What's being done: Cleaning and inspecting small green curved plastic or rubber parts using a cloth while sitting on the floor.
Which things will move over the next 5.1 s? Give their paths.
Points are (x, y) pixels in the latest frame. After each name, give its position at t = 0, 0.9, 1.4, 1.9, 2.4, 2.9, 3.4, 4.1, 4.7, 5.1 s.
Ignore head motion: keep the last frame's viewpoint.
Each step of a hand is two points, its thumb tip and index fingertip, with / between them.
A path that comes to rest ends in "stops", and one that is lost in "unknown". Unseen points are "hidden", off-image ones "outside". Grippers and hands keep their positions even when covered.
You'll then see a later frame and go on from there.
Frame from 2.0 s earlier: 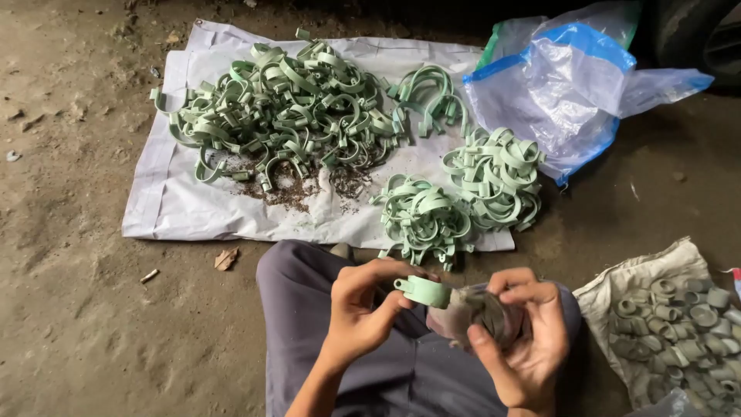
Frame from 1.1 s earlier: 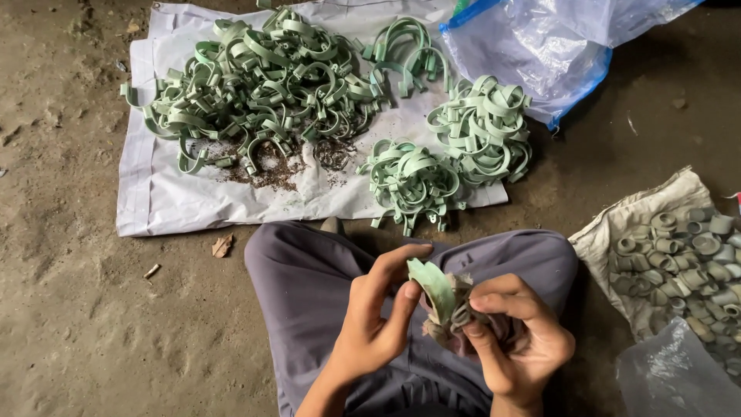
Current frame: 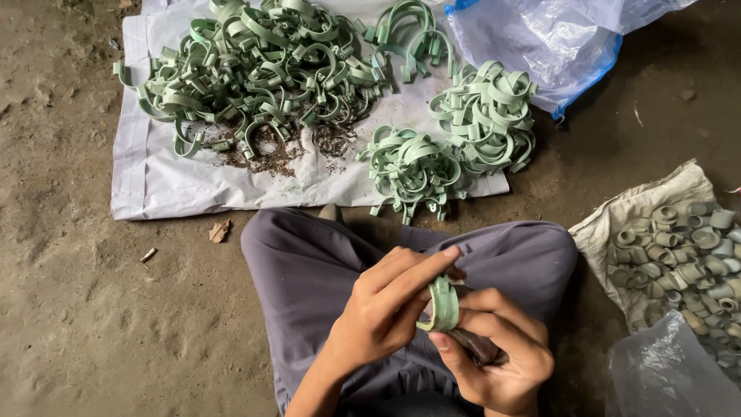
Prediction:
green curved plastic clamp: (443, 305) (437, 265) (415, 245) (418, 248) (422, 255) (437, 257) (435, 260) (432, 247) (434, 254) (444, 269)
dirty pinkish cloth: (472, 341) (459, 307) (449, 287) (455, 286) (459, 278) (474, 284) (465, 290) (459, 296) (465, 286) (463, 306)
left hand: (428, 286)/(451, 251) (418, 289)/(421, 283) (417, 273)/(419, 269) (417, 278)/(423, 264) (400, 266)/(413, 270) (423, 268)/(430, 271) (428, 275)/(437, 278) (416, 271)/(428, 276) (417, 267)/(432, 268) (415, 275)/(428, 286)
right hand: (434, 331)/(445, 320) (451, 304)/(476, 289) (436, 262)/(441, 251) (445, 264)/(442, 255) (473, 265)/(463, 257) (455, 275)/(461, 268) (456, 269)/(453, 260) (443, 278)/(438, 271) (457, 243)/(454, 240) (472, 290)/(465, 258)

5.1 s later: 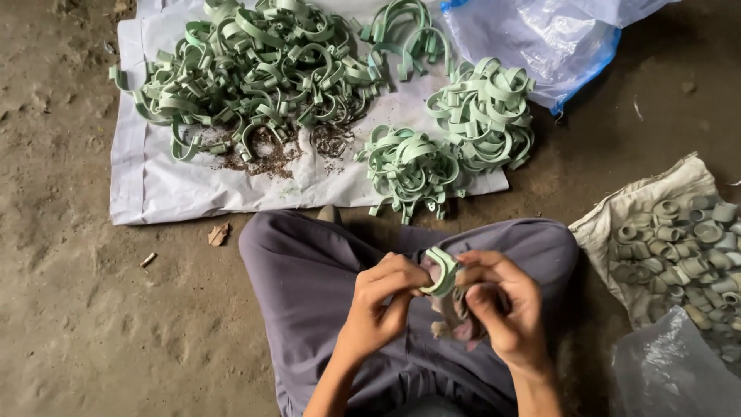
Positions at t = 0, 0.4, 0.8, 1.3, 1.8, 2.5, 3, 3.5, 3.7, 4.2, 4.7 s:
green curved plastic clamp: (441, 271) (438, 279) (420, 276) (412, 294) (409, 292) (417, 281) (431, 291) (441, 295) (453, 303) (449, 293) (456, 293)
dirty pinkish cloth: (461, 308) (467, 302) (464, 304) (449, 297) (443, 288) (452, 296) (451, 304) (447, 318) (436, 318) (449, 304) (445, 315)
left hand: (412, 278)/(426, 288) (412, 274)/(411, 257) (437, 289)/(438, 273) (422, 302)/(409, 322) (425, 301)/(417, 310) (428, 286)/(391, 246) (415, 288)/(416, 279) (409, 297)/(421, 291) (419, 303)/(434, 300) (426, 292)/(426, 284) (427, 290)/(429, 283)
right hand: (470, 292)/(463, 259) (463, 282)/(463, 277) (446, 293)/(445, 279) (436, 307)/(434, 302) (431, 298)/(432, 297) (439, 291)/(438, 277) (453, 296)/(450, 286) (445, 320)/(473, 316) (439, 311)/(459, 280) (446, 289)/(457, 275) (443, 301)/(464, 296)

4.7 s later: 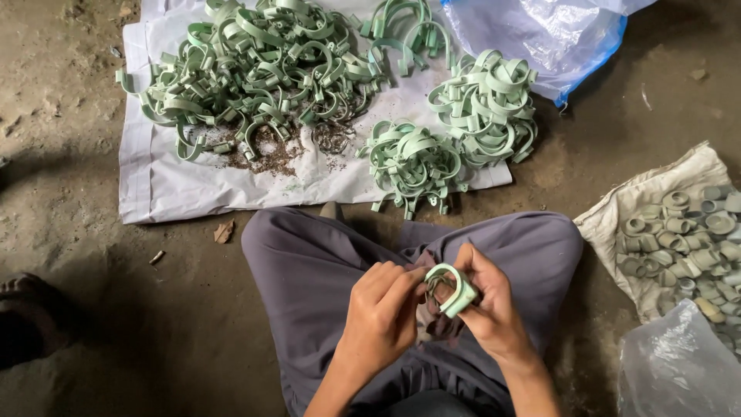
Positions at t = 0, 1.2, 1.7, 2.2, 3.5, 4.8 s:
green curved plastic clamp: (452, 286) (467, 311) (470, 306) (465, 293) (453, 264) (452, 263)
dirty pinkish cloth: (442, 308) (445, 280) (460, 277) (447, 278) (468, 277) (491, 261)
left hand: (423, 284)/(425, 276) (432, 330)/(442, 323) (450, 344)/(445, 338) (459, 330)/(456, 325) (441, 286)/(450, 291) (442, 283)/(448, 289)
right hand: (440, 295)/(461, 289) (449, 306)/(451, 311) (458, 298)/(453, 297) (449, 298)/(461, 307) (442, 273)/(466, 257) (447, 268)/(468, 280)

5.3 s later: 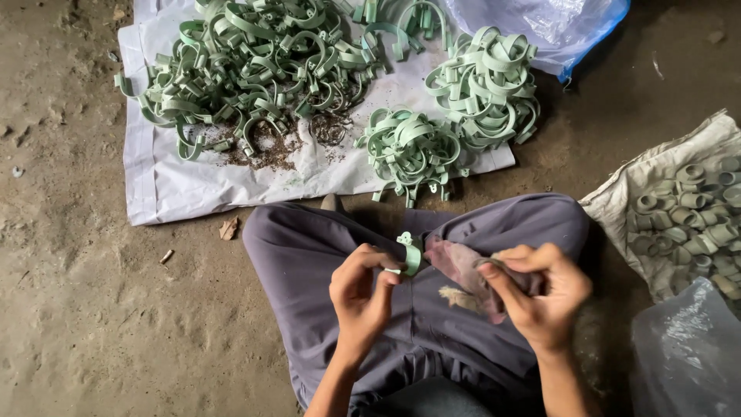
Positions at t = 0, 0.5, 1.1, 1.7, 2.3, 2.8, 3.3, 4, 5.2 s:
green curved plastic clamp: (408, 255) (427, 259) (425, 242) (408, 235) (396, 224) (407, 236) (414, 235) (438, 241) (417, 256)
dirty pinkish cloth: (475, 276) (462, 266) (463, 240) (447, 265) (442, 259) (437, 266) (433, 273) (435, 277) (424, 307)
left hand: (397, 269)/(397, 271) (430, 285)/(425, 291) (417, 262)/(424, 276) (401, 239)/(401, 237) (388, 241)/(386, 252) (410, 258)/(401, 267) (404, 253)/(408, 254) (411, 262)/(418, 249) (400, 250)/(406, 241)
right hand: (485, 269)/(510, 273) (427, 271)/(458, 275) (421, 247)/(443, 259) (424, 255)/(427, 230) (427, 245)/(440, 240) (416, 253)/(430, 256) (413, 257)/(436, 244) (435, 263)/(424, 252) (435, 291)/(415, 282)

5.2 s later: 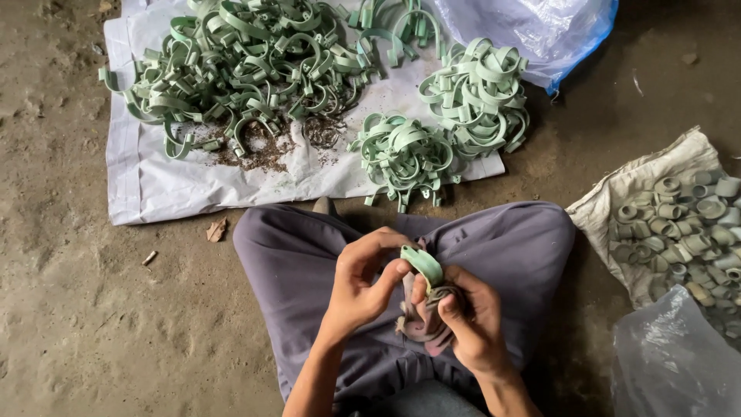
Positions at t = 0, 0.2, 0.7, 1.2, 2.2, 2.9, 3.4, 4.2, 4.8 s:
green curved plastic clamp: (423, 264) (429, 276) (433, 294) (418, 289) (429, 286) (442, 296) (438, 298) (404, 261) (404, 258)
dirty pinkish cloth: (428, 315) (430, 318) (430, 323) (444, 313) (456, 308) (445, 312) (440, 321) (427, 296) (423, 296)
left hand: (406, 257)/(411, 249) (418, 273)/(425, 263) (422, 295)/(426, 283) (408, 298)/(408, 289) (410, 295)/(426, 302) (412, 296)/(433, 308) (419, 310)/(436, 309) (398, 270)/(405, 272) (388, 260)/(398, 278)
right hand: (442, 299)/(418, 290) (443, 302)/(433, 307) (459, 304)/(448, 328) (464, 268)/(462, 269) (433, 299)/(441, 266) (452, 314)/(444, 301) (456, 283)/(441, 294) (430, 276)/(440, 267) (419, 278)/(431, 272)

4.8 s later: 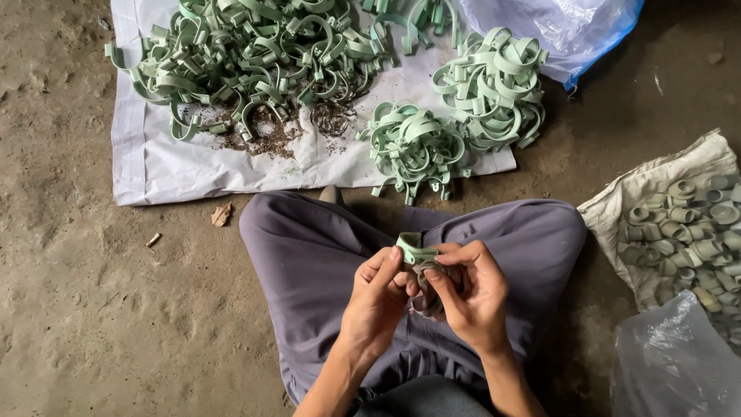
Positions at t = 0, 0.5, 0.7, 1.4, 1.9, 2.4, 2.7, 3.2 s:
green curved plastic clamp: (416, 250) (422, 264) (433, 272) (437, 266) (434, 270) (440, 285) (442, 278) (426, 269)
dirty pinkish cloth: (433, 290) (453, 285) (451, 308) (469, 298) (459, 296) (469, 275) (471, 270) (458, 268)
left hand: (399, 251)/(408, 270) (422, 281)/(415, 277) (430, 290)/(426, 280) (422, 278)/(428, 278) (423, 298)/(427, 292) (435, 300)/(426, 300) (431, 289)/(429, 292) (421, 288)/(412, 282)
right hand: (430, 271)/(443, 266) (456, 271)/(466, 271) (449, 292)/(461, 294) (459, 285)/(465, 291) (449, 286)/(460, 297) (483, 258)/(492, 271) (453, 273)/(472, 284) (449, 280)/(466, 285)

